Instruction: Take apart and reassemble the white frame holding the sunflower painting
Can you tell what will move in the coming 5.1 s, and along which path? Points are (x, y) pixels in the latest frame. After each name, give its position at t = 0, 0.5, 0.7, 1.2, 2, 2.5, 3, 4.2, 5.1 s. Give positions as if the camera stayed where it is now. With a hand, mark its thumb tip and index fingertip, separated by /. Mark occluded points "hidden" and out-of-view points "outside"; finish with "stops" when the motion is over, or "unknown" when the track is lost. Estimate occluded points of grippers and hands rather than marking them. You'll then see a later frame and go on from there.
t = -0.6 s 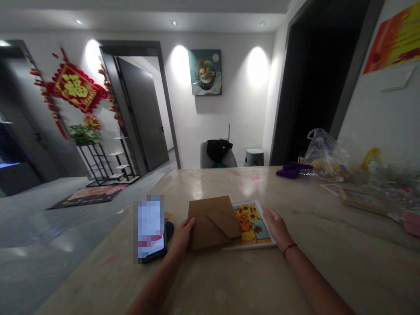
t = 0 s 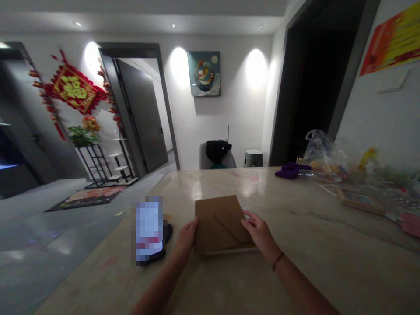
brown backing board with stand: (222, 224) (263, 222) (272, 222) (270, 226) stops
white picture frame: (231, 232) (231, 232) (231, 232) (231, 232) (219, 231) (220, 229) (220, 230) (220, 231) (225, 234)
sunflower painting sheet: (224, 230) (224, 230) (224, 230) (224, 230) (220, 228) (220, 226) (222, 226) (230, 211) (221, 226)
left hand: (199, 218)/(205, 223) (204, 235)/(201, 245) (201, 235)/(200, 244) (200, 236)/(198, 241) (203, 231)/(202, 229) (204, 227)/(207, 228) (205, 227)/(208, 224) (210, 234)/(207, 232) (209, 236)/(211, 230)

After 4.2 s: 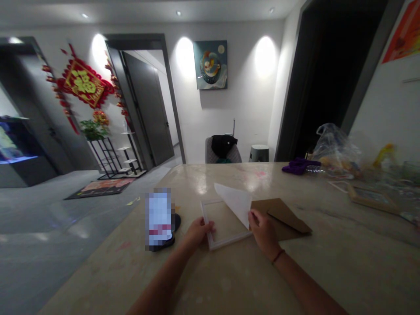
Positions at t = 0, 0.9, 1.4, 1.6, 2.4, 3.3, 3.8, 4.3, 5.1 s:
sunflower painting sheet: (236, 203) (228, 217) (229, 205) (229, 203) (233, 197) (232, 211) (239, 213) (232, 219) (227, 224)
left hand: (216, 224)/(213, 222) (216, 226)/(217, 220) (215, 214)/(215, 211) (214, 212)/(214, 213) (223, 218)/(225, 211) (217, 218)/(216, 221) (206, 220)/(202, 214) (208, 226)/(205, 221) (208, 225)/(205, 216)
right hand: (248, 213)/(245, 218) (234, 231)/(235, 230) (251, 211)/(251, 213) (252, 209)/(252, 210) (251, 214)/(245, 213) (247, 212)/(245, 211) (256, 212)/(253, 213) (248, 219)/(246, 218) (262, 216)/(262, 203)

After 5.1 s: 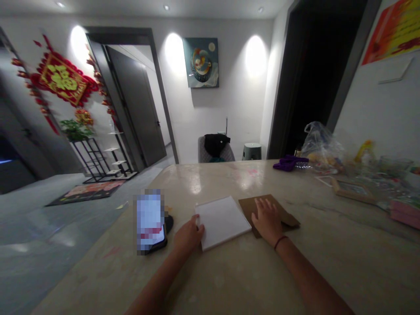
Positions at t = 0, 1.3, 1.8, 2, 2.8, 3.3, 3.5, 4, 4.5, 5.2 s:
brown backing board with stand: (268, 214) (237, 220) (241, 211) (235, 216) (244, 216) (227, 222) stops
white picture frame: (222, 222) (221, 222) (227, 224) (227, 223) (230, 224) (227, 224) stops
left hand: (201, 225)/(198, 216) (206, 226)/(206, 219) (206, 228)/(208, 219) (207, 229)/(208, 216) (205, 228)/(208, 217) (214, 226)/(212, 217) (215, 227)/(212, 217) (218, 231)/(211, 217) (222, 239)/(212, 217) (209, 227)/(206, 223)
right hand: (254, 213)/(254, 201) (247, 217)/(254, 204) (251, 212)/(255, 202) (245, 216)/(249, 205) (255, 217)/(259, 209) (239, 223)/(243, 214) (238, 223)/(242, 214) (237, 226)/(240, 212) (235, 228)/(240, 211) (236, 223)/(243, 210)

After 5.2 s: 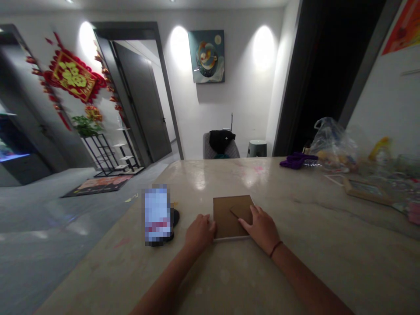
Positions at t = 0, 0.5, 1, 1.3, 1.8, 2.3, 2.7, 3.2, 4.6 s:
brown backing board with stand: (233, 216) (235, 217) (235, 216) (234, 213) (236, 193) hidden hidden hidden hidden
white picture frame: (233, 218) (235, 219) (235, 218) (234, 215) (234, 196) (231, 204) (231, 209) (227, 204) (243, 202)
sunflower painting sheet: hidden hidden hidden hidden hidden (232, 203) (232, 207) (228, 203) (243, 201)
left hand: (214, 222)/(212, 218) (213, 220)/(214, 217) (213, 214)/(215, 214) (216, 218)/(216, 211) (209, 209)/(214, 208) (220, 215)/(221, 216) (211, 206)/(213, 207) (203, 202)/(203, 198) (220, 216)/(224, 208)
right hand: (241, 219)/(249, 207) (231, 237)/(239, 211) (227, 241)/(231, 214) (229, 239)/(230, 211) (244, 213)/(239, 200) (249, 204)/(241, 199) (254, 204)/(250, 203) (251, 204)/(248, 209) (262, 197)/(265, 191)

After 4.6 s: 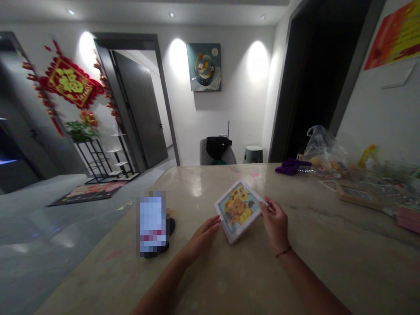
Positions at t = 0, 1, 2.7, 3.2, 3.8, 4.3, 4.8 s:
white picture frame: (240, 210) (221, 210) (208, 223) (219, 216) (222, 212) stops
sunflower painting sheet: (240, 209) hidden (208, 222) (219, 215) (222, 211) stops
left hand: (217, 224)/(221, 216) (212, 225)/(201, 208) (187, 204)/(192, 203) (206, 217)/(192, 203) (215, 224)/(213, 217) (199, 211)/(203, 237) (208, 225)/(205, 224)
right hand: (258, 204)/(261, 198) (239, 226)/(243, 208) (238, 222)/(233, 220) (236, 236)/(232, 233) (238, 220)/(239, 218) (253, 206)/(253, 230) (245, 220)/(244, 220)

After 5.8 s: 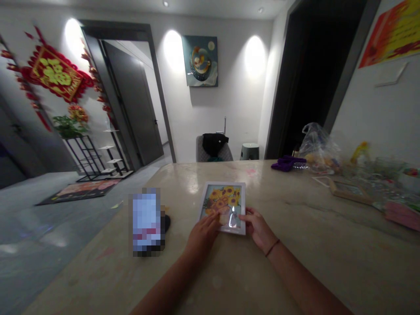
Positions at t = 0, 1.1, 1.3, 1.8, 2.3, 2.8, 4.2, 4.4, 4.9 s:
brown backing board with stand: hidden (221, 199) (224, 202) (226, 216) (222, 219) (222, 218) (212, 218) (208, 216) (224, 211)
white picture frame: (223, 207) (218, 198) (224, 203) (227, 217) (223, 220) (222, 220) (233, 221) (233, 222) (233, 231)
sunflower painting sheet: (223, 207) hidden hidden hidden hidden hidden (238, 217) (238, 217) hidden
left hand: (218, 230)/(224, 223) (223, 229)/(217, 224) (199, 208)/(200, 203) (211, 217)/(213, 220) (209, 221)/(213, 226) (210, 221)/(214, 224) (198, 218)/(198, 215) (193, 215)/(194, 212) (208, 214)/(209, 206)
right hand: (239, 216)/(241, 208) (237, 211)/(234, 205) (245, 207)/(243, 201) (247, 206)/(247, 197) (237, 218)/(231, 209) (237, 217)/(230, 209) (250, 214)/(245, 209) (249, 212)/(246, 209) (248, 206)/(245, 202)

